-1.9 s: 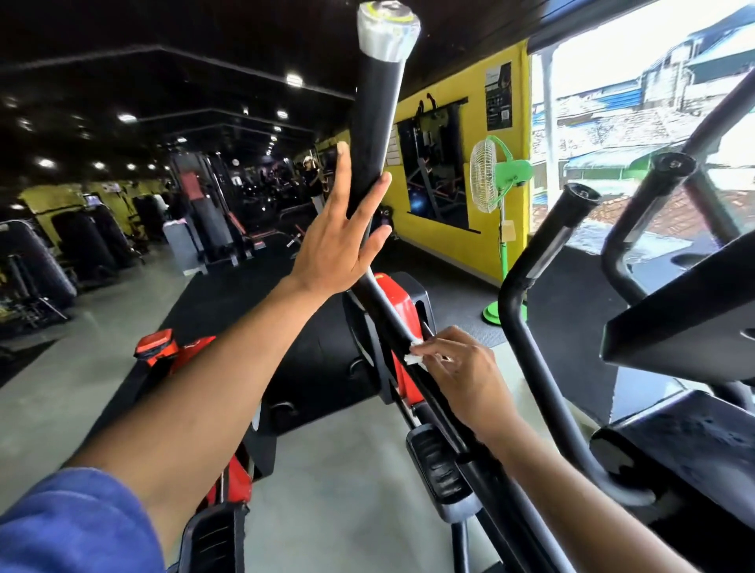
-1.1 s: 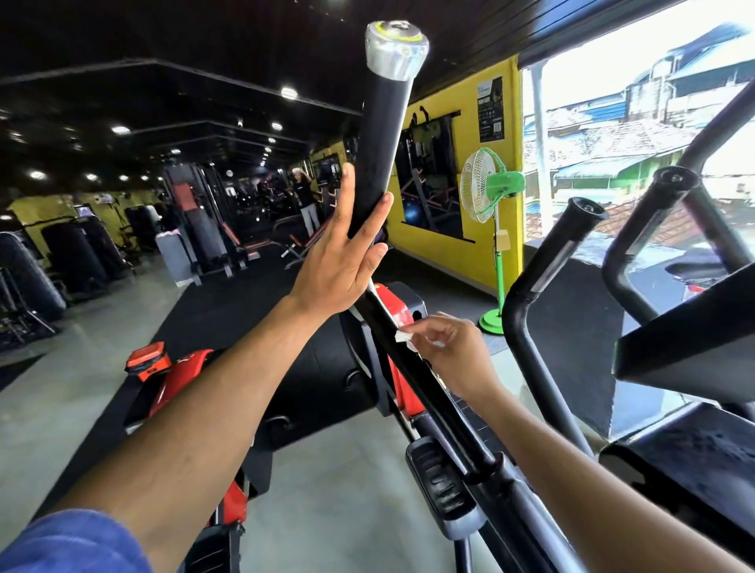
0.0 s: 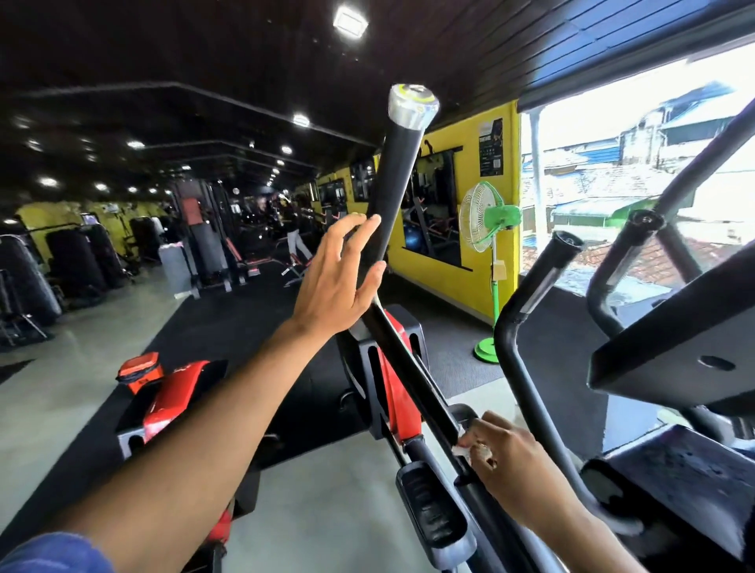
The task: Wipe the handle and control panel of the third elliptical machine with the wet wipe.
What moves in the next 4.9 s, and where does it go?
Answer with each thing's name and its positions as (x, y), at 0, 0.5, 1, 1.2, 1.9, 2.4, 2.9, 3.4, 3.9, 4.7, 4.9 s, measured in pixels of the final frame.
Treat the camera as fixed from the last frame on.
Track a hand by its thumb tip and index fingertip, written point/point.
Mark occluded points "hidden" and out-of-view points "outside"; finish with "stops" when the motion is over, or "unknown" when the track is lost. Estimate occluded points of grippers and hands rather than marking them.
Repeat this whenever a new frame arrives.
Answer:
white wet wipe: (461, 450) (444, 185) (391, 215) (376, 263) (413, 187) (393, 203) (372, 242) (359, 323) (371, 317) (348, 386) (343, 400)
left hand: (380, 258)/(372, 216) (362, 161)/(365, 104) (399, 132)/(422, 85) (394, 123)/(420, 85) (398, 124)/(422, 87) (427, 126)/(449, 87) (421, 143)/(439, 99) (407, 179)/(424, 139) (388, 213)/(402, 173) (346, 326)/(345, 297) (313, 332)/(318, 312)
right hand: (475, 447)/(459, 450) (453, 189)/(442, 180) (399, 220)/(388, 219) (387, 265)/(374, 264) (416, 197)/(411, 191) (400, 214)/(392, 205) (373, 256)/(365, 242) (376, 334)/(356, 329) (386, 314)/(374, 314) (356, 392)/(351, 391) (348, 403)/(343, 401)

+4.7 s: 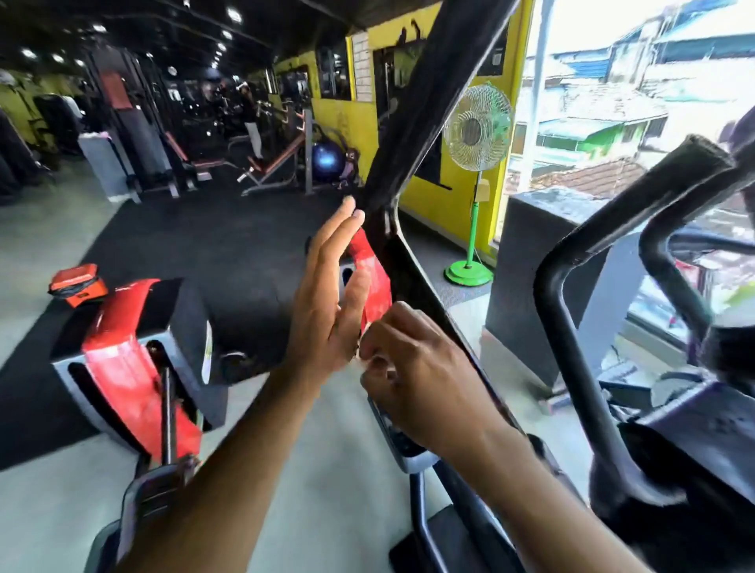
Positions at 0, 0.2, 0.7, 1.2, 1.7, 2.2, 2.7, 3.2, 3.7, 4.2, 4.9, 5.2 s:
white wet wipe: (360, 351) (343, 360) (353, 357) (358, 329) (380, 279) (467, 279) (509, 265) (531, 223) (673, 143) (642, 177) (738, 139) (754, 151)
left hand: (356, 264)/(354, 217) (300, 267)/(303, 235) (301, 302)/(304, 291) (346, 305)/(350, 291) (364, 277)/(373, 268) (480, 280)/(497, 280) (572, 244)/(594, 233) (696, 178)/(746, 125) (736, 180)/outside (727, 173)/outside (724, 173)/outside (724, 171)/outside
right hand: (373, 361)/(363, 358) (352, 364)/(343, 360) (357, 361)/(347, 357) (366, 330)/(361, 325) (384, 282)/(383, 277) (469, 287)/(464, 275) (503, 277)/(501, 262) (528, 235)/(525, 215) (661, 153)/(669, 145) (634, 179)/(647, 170) (704, 159)/(744, 149) (718, 174)/(740, 179)

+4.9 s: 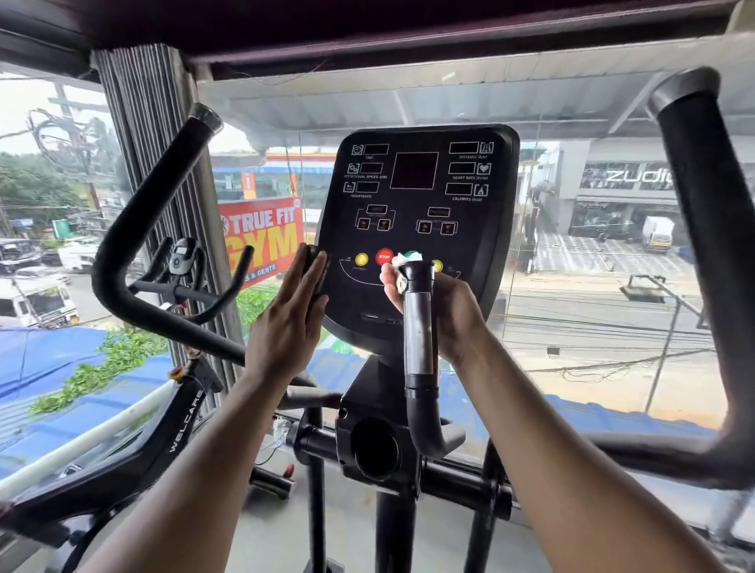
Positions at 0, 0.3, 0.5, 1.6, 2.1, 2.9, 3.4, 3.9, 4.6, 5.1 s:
white wet wipe: (407, 261) (435, 260) (415, 267) (431, 309) (427, 311) (445, 332) (401, 360) (401, 294) (420, 298) (403, 307)
right hand: (411, 277)/(389, 268) (440, 276)/(423, 277) (421, 281)/(411, 264) (444, 326)/(427, 313) (436, 334)/(425, 319) (445, 338)/(437, 330) (413, 347)/(393, 348) (431, 291)/(410, 290) (433, 326)/(416, 306) (419, 300)/(401, 298)

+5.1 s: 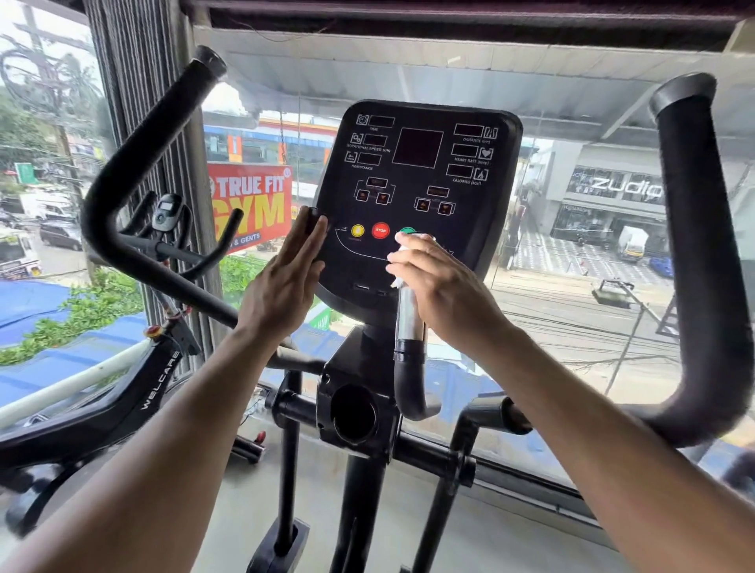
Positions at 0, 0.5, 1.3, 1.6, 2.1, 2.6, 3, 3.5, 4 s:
white wet wipe: (400, 276) (409, 316) (429, 397) (455, 375) (417, 390) (422, 404) (423, 385) (425, 408) (427, 406)
left hand: (322, 263)/(323, 217) (320, 264)/(322, 219) (371, 274)/(363, 226) (437, 302)/(447, 286) (431, 290)/(444, 282) (431, 292)/(441, 283) (433, 295)/(442, 278) stops
right hand: (416, 270)/(398, 268) (397, 335)/(404, 355) (450, 385)/(427, 384) (464, 378)/(467, 368) (424, 400)/(422, 393) (429, 413)/(427, 406) (429, 392)/(425, 378) (432, 402)/(424, 387) (431, 405)/(422, 392)

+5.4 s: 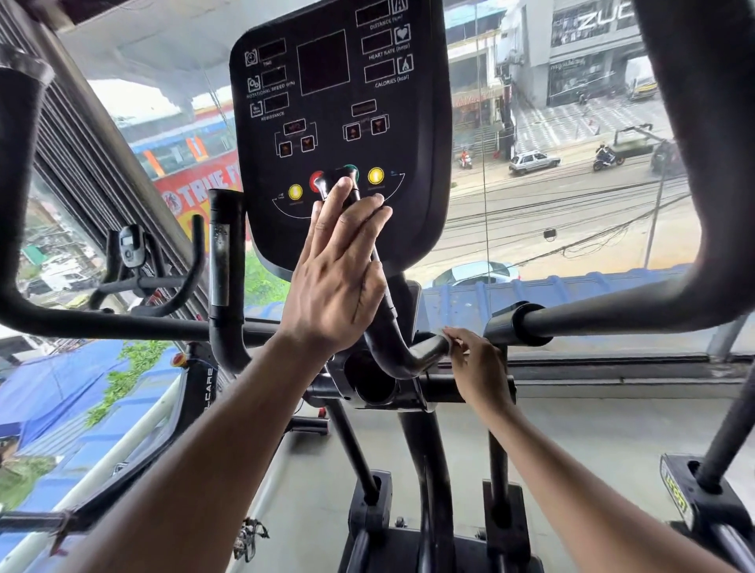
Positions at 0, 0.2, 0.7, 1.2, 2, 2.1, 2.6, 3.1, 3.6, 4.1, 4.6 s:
white wet wipe: hidden (445, 353) hidden hidden hidden hidden hidden (426, 363) (406, 343) (361, 341) (398, 379)
left hand: (368, 255)/(376, 212) (371, 252)/(378, 215) (369, 255)/(384, 218) (371, 256)/(383, 219) (368, 256)/(385, 220) (368, 255)/(385, 220) (367, 257)/(383, 226) (367, 258)/(380, 224) (362, 262)/(373, 224) (245, 276)/(211, 224) (239, 279)/(218, 232)
right hand: (451, 346)/(444, 330) (444, 349)/(441, 334) (454, 336)/(428, 335) (451, 333)/(429, 334) (451, 347)/(438, 328) (443, 346)/(433, 329) (440, 350)/(436, 332) (422, 361)/(403, 338) (416, 337)/(393, 317) (376, 361)/(358, 345) (409, 397)/(403, 395)

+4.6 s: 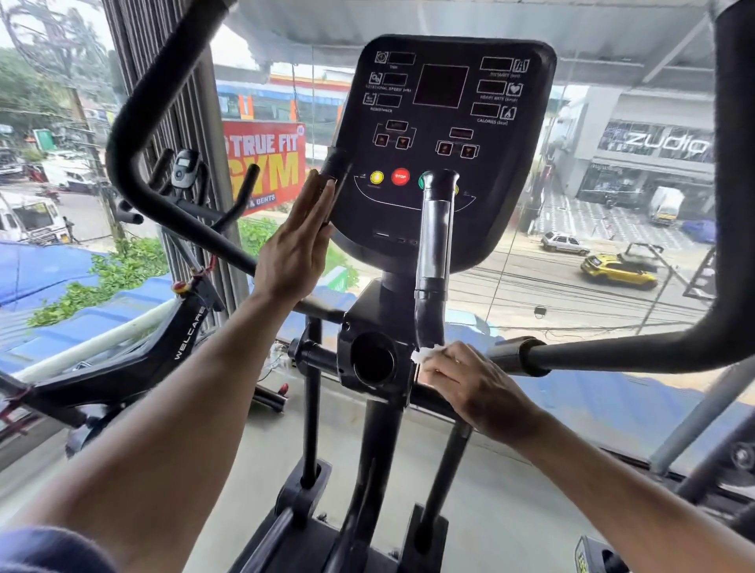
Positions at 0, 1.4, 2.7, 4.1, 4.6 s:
white wet wipe: (425, 354) (438, 346) (434, 369) (459, 319) (430, 332)
left hand: (328, 226)/(330, 183) (323, 224)/(321, 185) (325, 224)/(322, 185) (377, 328)/(373, 301) (380, 305)/(380, 296)
right hand: (431, 372)/(423, 370) (423, 351)/(431, 345) (431, 359)/(435, 354) (449, 314)/(441, 314) (420, 321)/(424, 332)

